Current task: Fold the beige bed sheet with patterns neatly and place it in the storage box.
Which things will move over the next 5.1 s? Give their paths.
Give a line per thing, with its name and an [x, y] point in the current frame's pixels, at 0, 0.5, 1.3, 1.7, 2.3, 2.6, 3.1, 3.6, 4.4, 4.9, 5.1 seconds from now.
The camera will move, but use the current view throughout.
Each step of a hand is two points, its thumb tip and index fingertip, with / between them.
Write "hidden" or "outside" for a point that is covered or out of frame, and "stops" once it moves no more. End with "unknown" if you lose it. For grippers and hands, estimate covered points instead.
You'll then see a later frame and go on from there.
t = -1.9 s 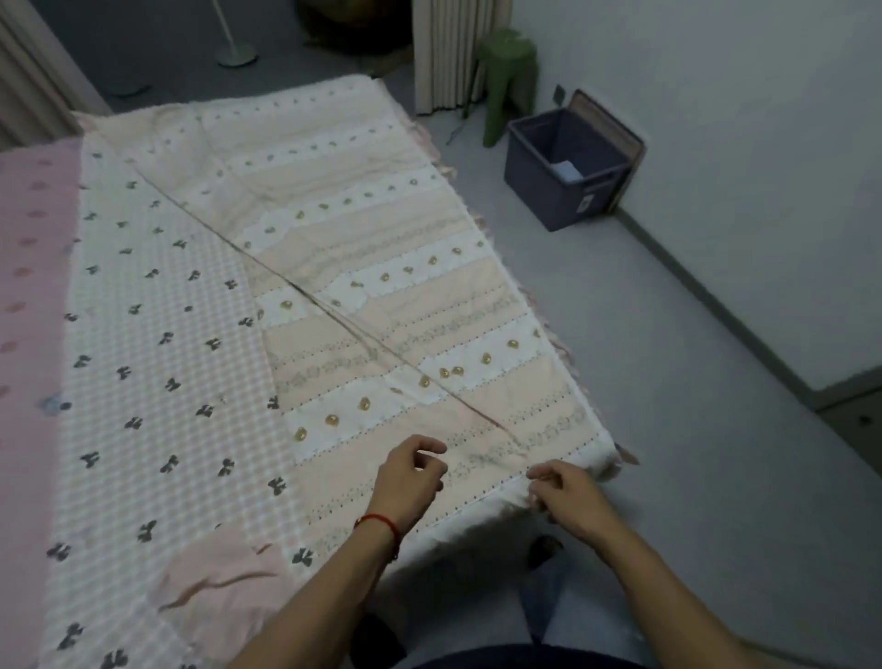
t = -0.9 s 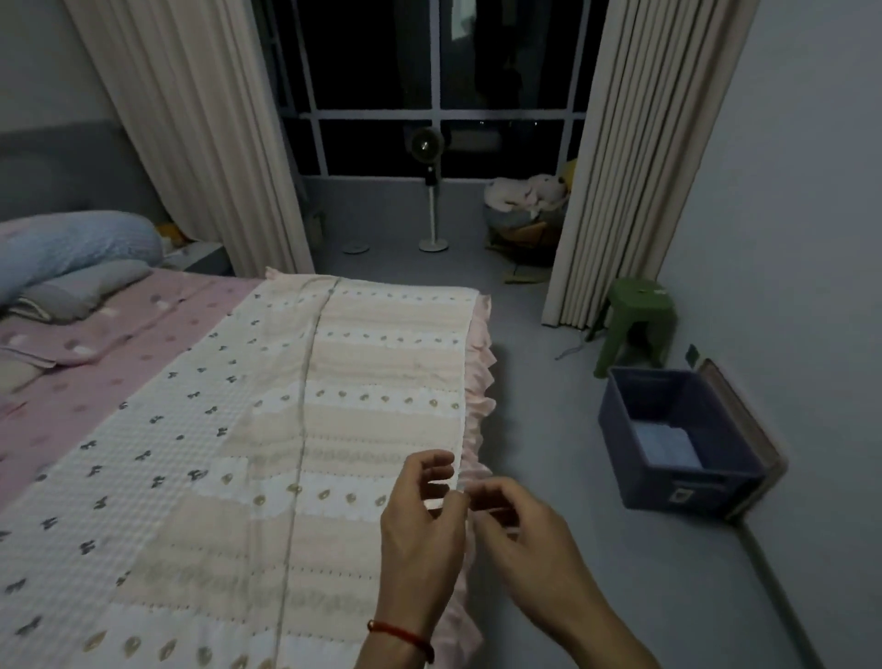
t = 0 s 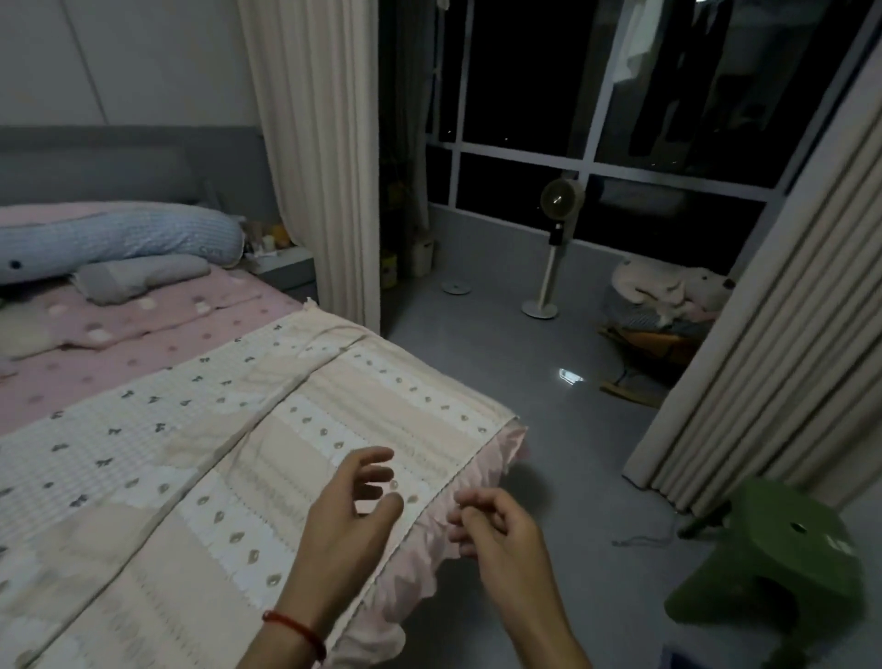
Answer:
beige patterned bed sheet: [193, 538] [193, 538] [193, 538] [193, 538] [193, 538] [284, 405] [307, 352] [346, 360] [363, 385] [373, 408] [378, 410]
left hand: [400, 489]/[400, 454] [506, 337]/[509, 328] [457, 273]/[449, 268] [407, 271]/[398, 267] [333, 282]/[323, 286] [330, 299]/[321, 304] [347, 308]/[348, 313] [412, 336]/[413, 336] [466, 374]/[466, 378] [446, 411]/[448, 414] [409, 418]/[421, 417]
right hand: [466, 514]/[455, 507] [533, 351]/[528, 345] [483, 279]/[479, 278] [423, 283]/[420, 285] [318, 306]/[312, 310] [310, 320]/[307, 320] [341, 305]/[339, 300] [430, 310]/[430, 307] [482, 353]/[485, 355] [493, 386]/[498, 385] [470, 386]/[474, 393]

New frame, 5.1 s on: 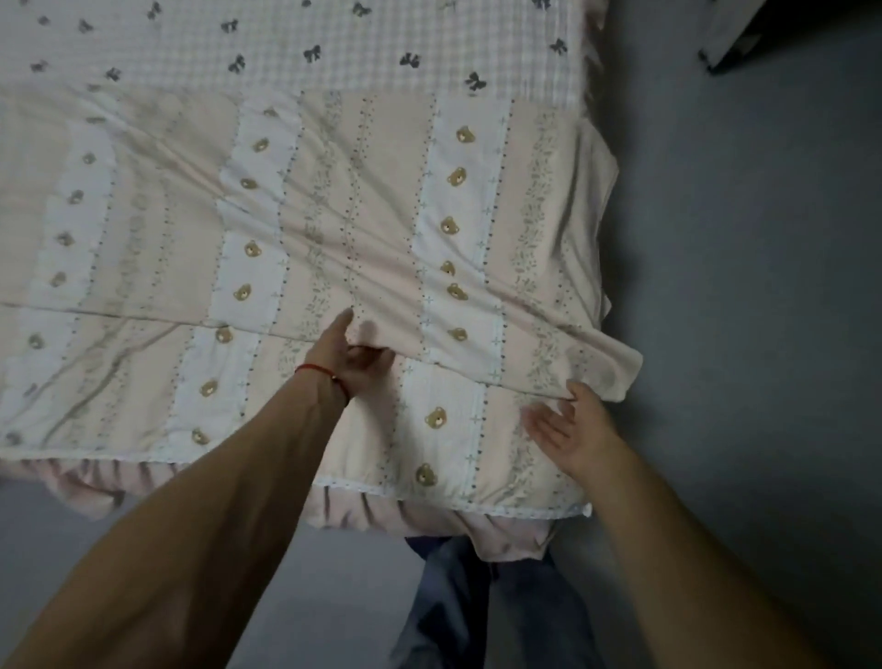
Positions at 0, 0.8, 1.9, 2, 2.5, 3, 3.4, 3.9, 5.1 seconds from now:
beige patterned bed sheet: [207, 276] [231, 340] [138, 306] [131, 310] [58, 277] [130, 282] [13, 291] outside outside
left hand: [355, 316]/[362, 339] [320, 443]/[323, 449] [184, 389]/[154, 347] [178, 392]/[157, 348] [176, 403]/[163, 344] outside/[10, 298] outside outside outside
right hand: [557, 377]/[543, 397] [553, 496]/[558, 519] [304, 387]/[293, 330] [306, 388]/[297, 330] [307, 385]/[307, 329] [119, 333]/[133, 325] [66, 354]/[74, 351] [86, 420]/[109, 420] outside

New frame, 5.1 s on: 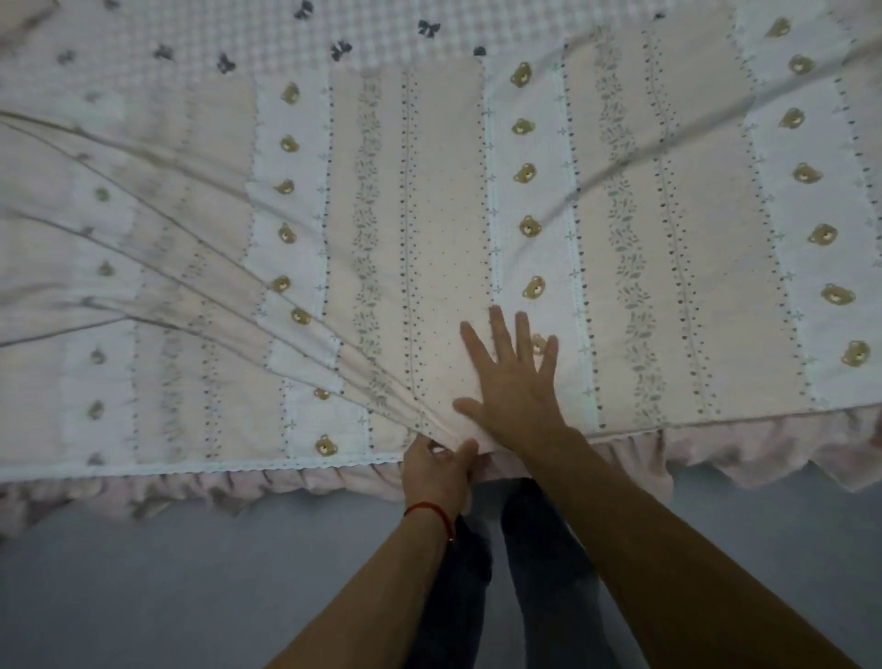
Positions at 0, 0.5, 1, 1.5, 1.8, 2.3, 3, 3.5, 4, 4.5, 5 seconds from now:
beige patterned bed sheet: [579, 248] [456, 248] [375, 249] [330, 270] [283, 271] [190, 289] [179, 312] [148, 301] [81, 305] [119, 300] [334, 280]
left hand: [478, 442]/[469, 438] [216, 376]/[195, 357] [235, 396]/[213, 342] [136, 363]/[155, 342] [12, 311]/[29, 313] outside outside outside outside outside [194, 465]/[227, 424]
right hand: [454, 398]/[471, 320] [392, 359]/[384, 300] [400, 348]/[399, 300] [333, 323]/[353, 318] [183, 337]/[175, 353] [176, 409]/[183, 415] [188, 460]/[186, 462] [87, 452]/[101, 459] [25, 456]/[23, 465] [49, 468]/[53, 478] [337, 433]/[332, 440]

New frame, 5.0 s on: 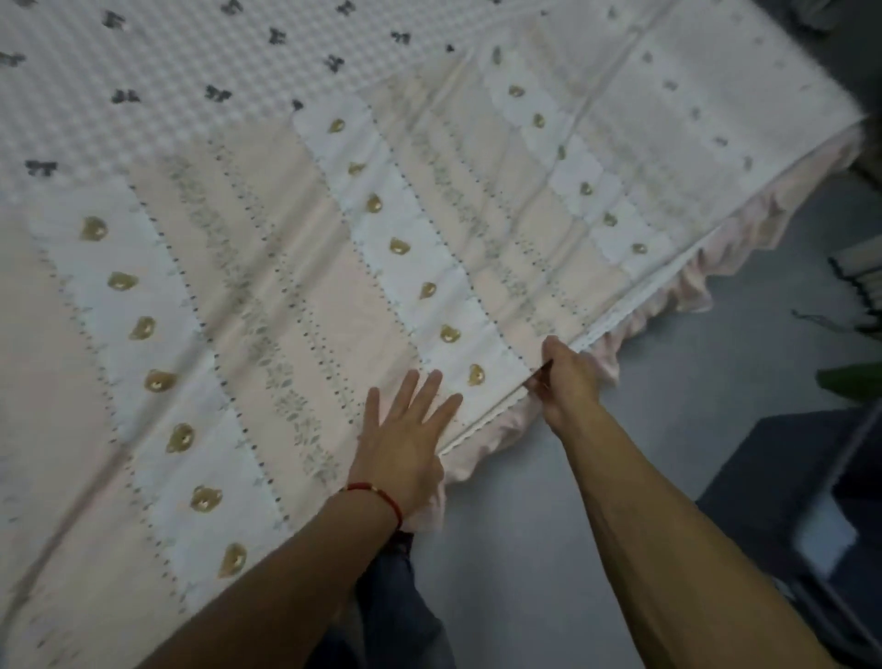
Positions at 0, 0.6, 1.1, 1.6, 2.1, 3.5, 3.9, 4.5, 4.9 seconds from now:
beige patterned bed sheet: [462, 234] [481, 216] [438, 232] [438, 232] [322, 262] outside outside outside outside
left hand: [435, 450]/[458, 384] [456, 439]/[474, 389] [100, 296]/[97, 259] [102, 286]/[77, 242] [97, 291]/[87, 247] outside outside outside outside
right hand: [541, 347]/[541, 353] [554, 348]/[583, 333] [241, 472]/[299, 425] [243, 456]/[308, 419] [107, 637]/[157, 664] outside unknown

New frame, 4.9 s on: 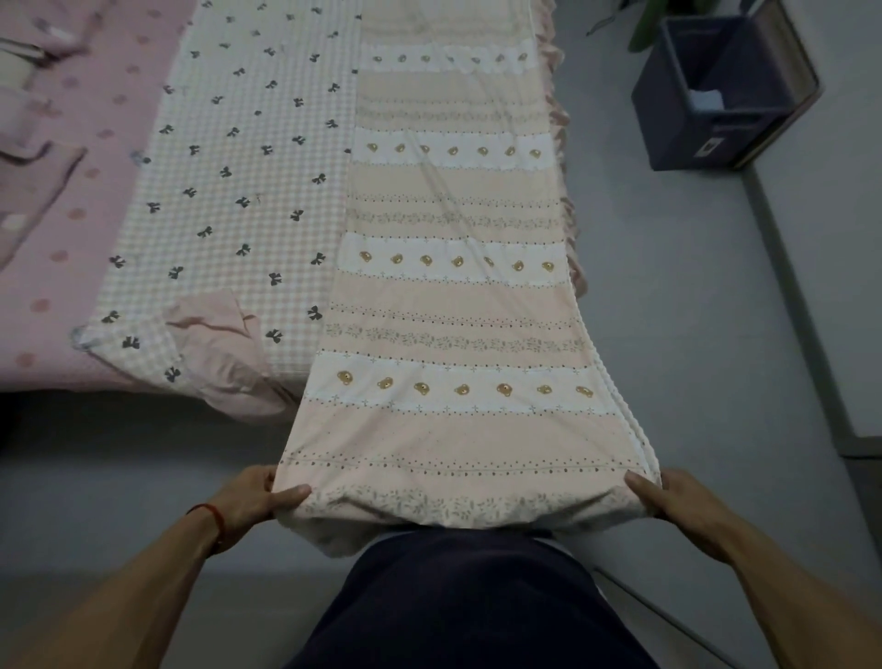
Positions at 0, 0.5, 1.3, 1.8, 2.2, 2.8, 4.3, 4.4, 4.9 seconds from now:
beige patterned bed sheet: [455, 186] [440, 152] [458, 158] [456, 192] [456, 195] [455, 207] [455, 106] [458, 99] [456, 118]
left hand: [320, 493]/[315, 486] [295, 370]/[292, 361] [340, 252]/[331, 247] [353, 272]/[354, 279] [347, 270]/[343, 291] [384, 302]/[376, 277] [326, 197]/[338, 196] [330, 172]/[342, 171] [358, 190]/[351, 202]
right hand: [627, 476]/[621, 486] [627, 367]/[647, 359] [556, 247]/[564, 244] [550, 267]/[571, 250] [549, 277]/[577, 254] [524, 293]/[544, 276] [563, 200]/[564, 198] [559, 174]/[561, 173] [545, 185]/[569, 180]

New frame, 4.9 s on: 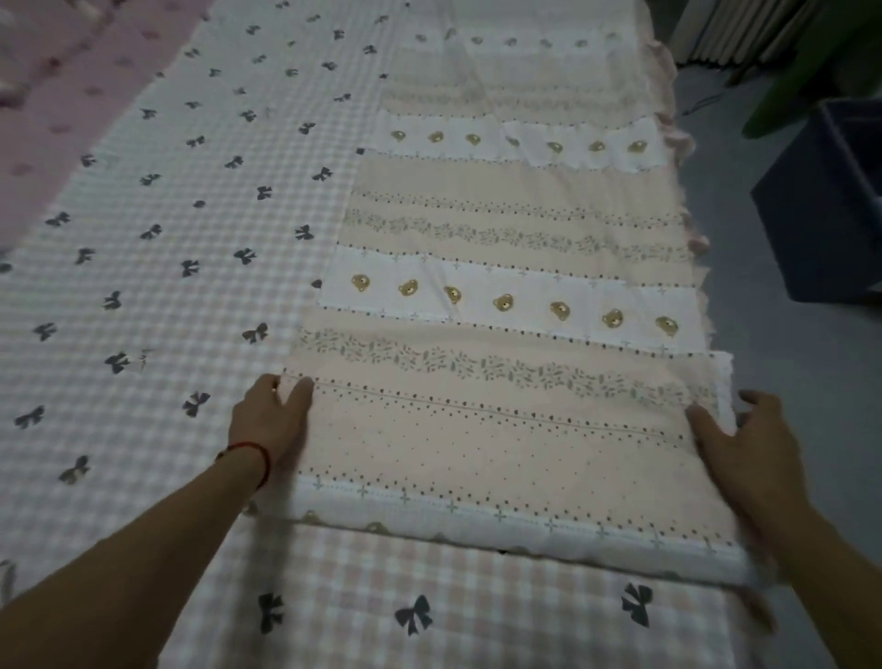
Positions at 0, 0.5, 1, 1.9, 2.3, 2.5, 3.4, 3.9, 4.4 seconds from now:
beige patterned bed sheet: [513, 241] [511, 236] [517, 240] [517, 240] [517, 240] [517, 240] [517, 240] [517, 240] [531, 246]
left hand: [307, 379]/[296, 392] [314, 344]/[317, 347] [368, 350]/[367, 313] [366, 362]/[349, 322] [477, 308]/[423, 300] [482, 313]/[429, 303] [483, 309]/[429, 308] [570, 486]/[539, 545] [546, 459]/[525, 500]
right hand: [692, 410]/[740, 400] [719, 391]/[735, 396] [616, 396]/[626, 351] [612, 395]/[632, 352] [627, 395]/[630, 337] [571, 343]/[541, 298] [559, 348]/[527, 313] [597, 359]/[551, 320] [602, 379]/[552, 370]

